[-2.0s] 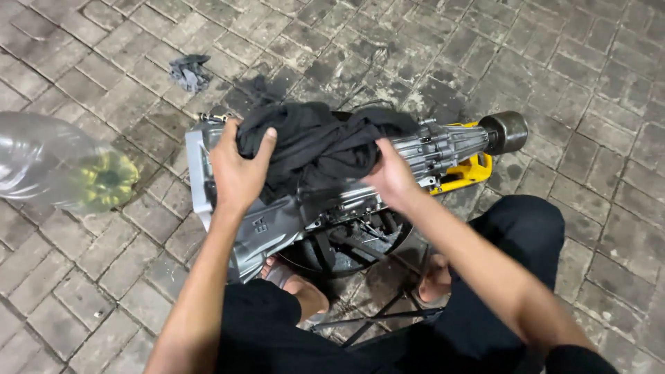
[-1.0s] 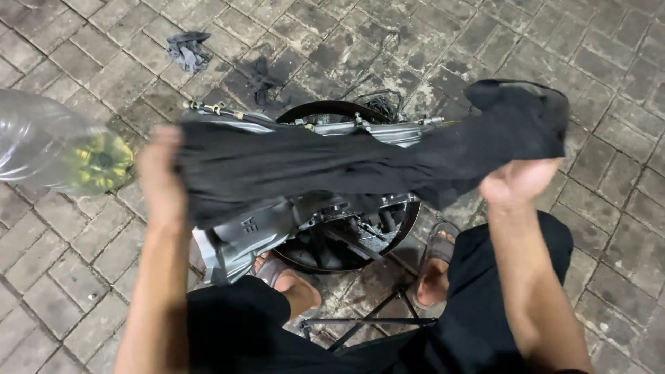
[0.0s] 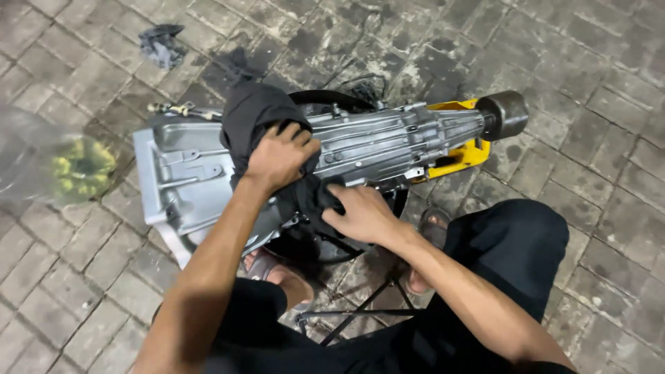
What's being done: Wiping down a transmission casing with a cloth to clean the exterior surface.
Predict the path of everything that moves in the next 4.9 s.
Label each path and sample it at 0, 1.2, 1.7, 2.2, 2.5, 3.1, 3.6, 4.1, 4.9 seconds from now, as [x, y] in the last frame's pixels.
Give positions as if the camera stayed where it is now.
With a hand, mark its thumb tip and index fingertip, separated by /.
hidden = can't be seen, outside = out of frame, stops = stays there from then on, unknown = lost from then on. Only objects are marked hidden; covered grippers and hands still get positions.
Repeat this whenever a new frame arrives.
large black cloth: [279, 151] [234, 192] [239, 180] [219, 186] [213, 186] [207, 183] [203, 181] [211, 187] [223, 186]
left hand: [298, 173]/[315, 145] [194, 169]/[174, 153] [246, 209]/[237, 187] [251, 209]/[239, 188] [256, 209]/[244, 185] [253, 206]/[245, 185] [253, 209]/[245, 185] [258, 214]/[248, 188] [257, 225]/[253, 186]
right hand: [325, 212]/[332, 204] [338, 146]/[370, 132] [333, 138]/[336, 124] [283, 168]/[295, 141] [275, 172]/[271, 141] [281, 157]/[272, 134] [280, 162]/[271, 140] [281, 163]/[274, 144] [308, 161]/[301, 147]

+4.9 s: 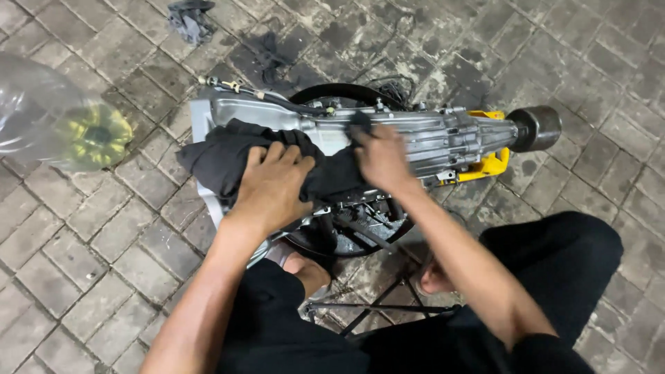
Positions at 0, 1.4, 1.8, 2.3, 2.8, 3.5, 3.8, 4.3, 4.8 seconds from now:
large black cloth: [275, 164] [321, 160] [337, 155] [338, 157] [335, 147] [338, 155] [350, 156] [340, 158] [357, 168]
left hand: [311, 206]/[309, 167] [353, 193]/[353, 155] [367, 185]/[365, 152] [363, 186]/[364, 154] [360, 190]/[363, 158] [366, 187]/[364, 159] [361, 186]/[362, 157] [353, 175]/[365, 155] [368, 194]/[396, 165]
right hand: [357, 149]/[351, 135] [378, 139]/[373, 125] [403, 138]/[397, 125] [420, 136]/[411, 127] [346, 128]/[344, 108] [408, 146]/[397, 119] [436, 128]/[433, 123] [415, 153]/[406, 139] [447, 148]/[441, 130]

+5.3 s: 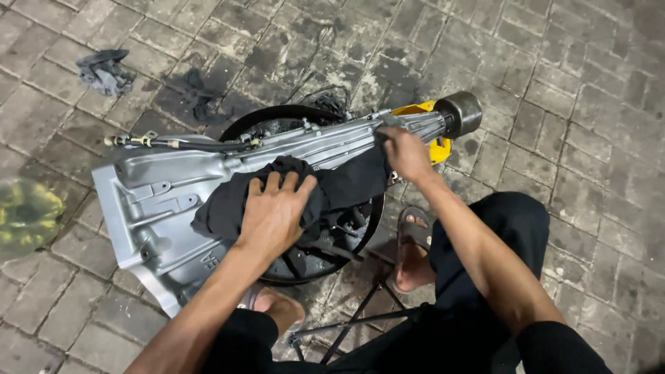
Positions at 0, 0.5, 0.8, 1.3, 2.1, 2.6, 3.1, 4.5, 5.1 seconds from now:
large black cloth: [294, 195] [312, 179] [316, 181] [314, 180] [319, 178] [313, 181] stops
left hand: [291, 222]/[308, 182] [329, 199]/[346, 171] [335, 192]/[353, 171] [327, 201]/[347, 172] [329, 209]/[348, 168] stops
right hand: [386, 142]/[376, 131] [396, 115]/[403, 105] [392, 121]/[393, 113] [365, 126]/[366, 116] [409, 104]/[413, 95] [380, 136]/[374, 127] [384, 136]/[371, 126] [398, 129]/[384, 122] [394, 135]/[377, 127]

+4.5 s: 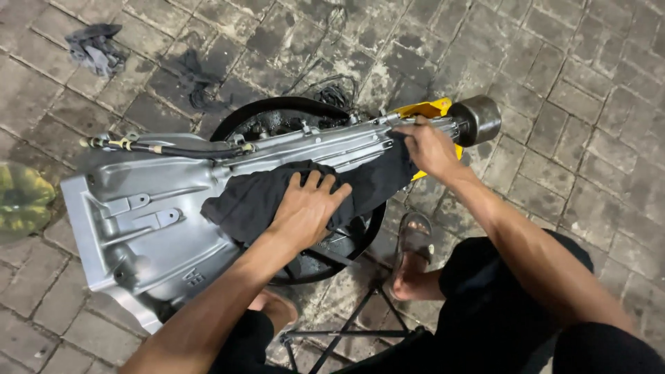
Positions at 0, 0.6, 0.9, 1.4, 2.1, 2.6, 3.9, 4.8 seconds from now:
large black cloth: [309, 192] [308, 195] [306, 194] [304, 194] [309, 193] [311, 192] [321, 187] [327, 210]
left hand: [323, 226]/[346, 188] [325, 227]/[347, 187] [323, 227]/[346, 188] [323, 229]/[345, 188] [323, 231]/[347, 187] [323, 229]/[342, 192] [326, 226]/[346, 187] [305, 238]/[324, 191]
right hand: [407, 140]/[392, 130] [402, 146]/[384, 135] [392, 146]/[380, 136] [387, 157]/[379, 142] [391, 144]/[390, 134] [406, 121]/[411, 116] [401, 127]/[422, 121] [430, 216]/[457, 233]

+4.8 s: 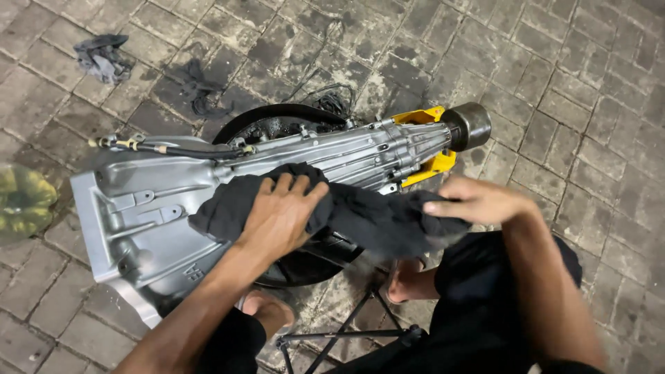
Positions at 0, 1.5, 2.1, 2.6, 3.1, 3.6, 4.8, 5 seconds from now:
large black cloth: [324, 208] [287, 205] [287, 205] [274, 208] [275, 208] [267, 213] [277, 210] [278, 209]
left hand: [303, 235]/[322, 190] [300, 250]/[323, 205] [302, 250]/[323, 203] [303, 251]/[323, 206] [300, 253]/[320, 207] [296, 271]/[316, 226] [292, 267]/[315, 223] [292, 267]/[318, 225]
right hand: [422, 213]/[448, 230] [351, 172]/[355, 171] [360, 175]/[363, 173] [337, 185]/[340, 181] [341, 190]/[342, 185] [322, 179]/[320, 176] [355, 170]/[353, 163] [307, 179]/[307, 176]

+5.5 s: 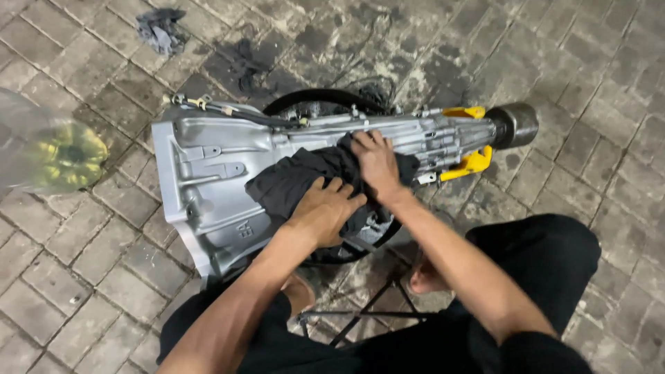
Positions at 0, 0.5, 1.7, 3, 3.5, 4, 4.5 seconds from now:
large black cloth: [327, 181] [326, 180] [320, 182] [315, 184] [314, 183] [323, 186] [321, 189]
left hand: [335, 234]/[364, 197] [335, 234]/[363, 199] [335, 239]/[342, 195] [332, 225]/[321, 189] [331, 219]/[322, 186] [339, 221]/[324, 183] [336, 217]/[321, 181]
right hand: [355, 152]/[352, 150] [356, 155]/[353, 154] [371, 159]/[376, 149] [341, 189]/[340, 166] [329, 186]/[333, 168] [343, 179]/[346, 162] [352, 179]/[362, 160]

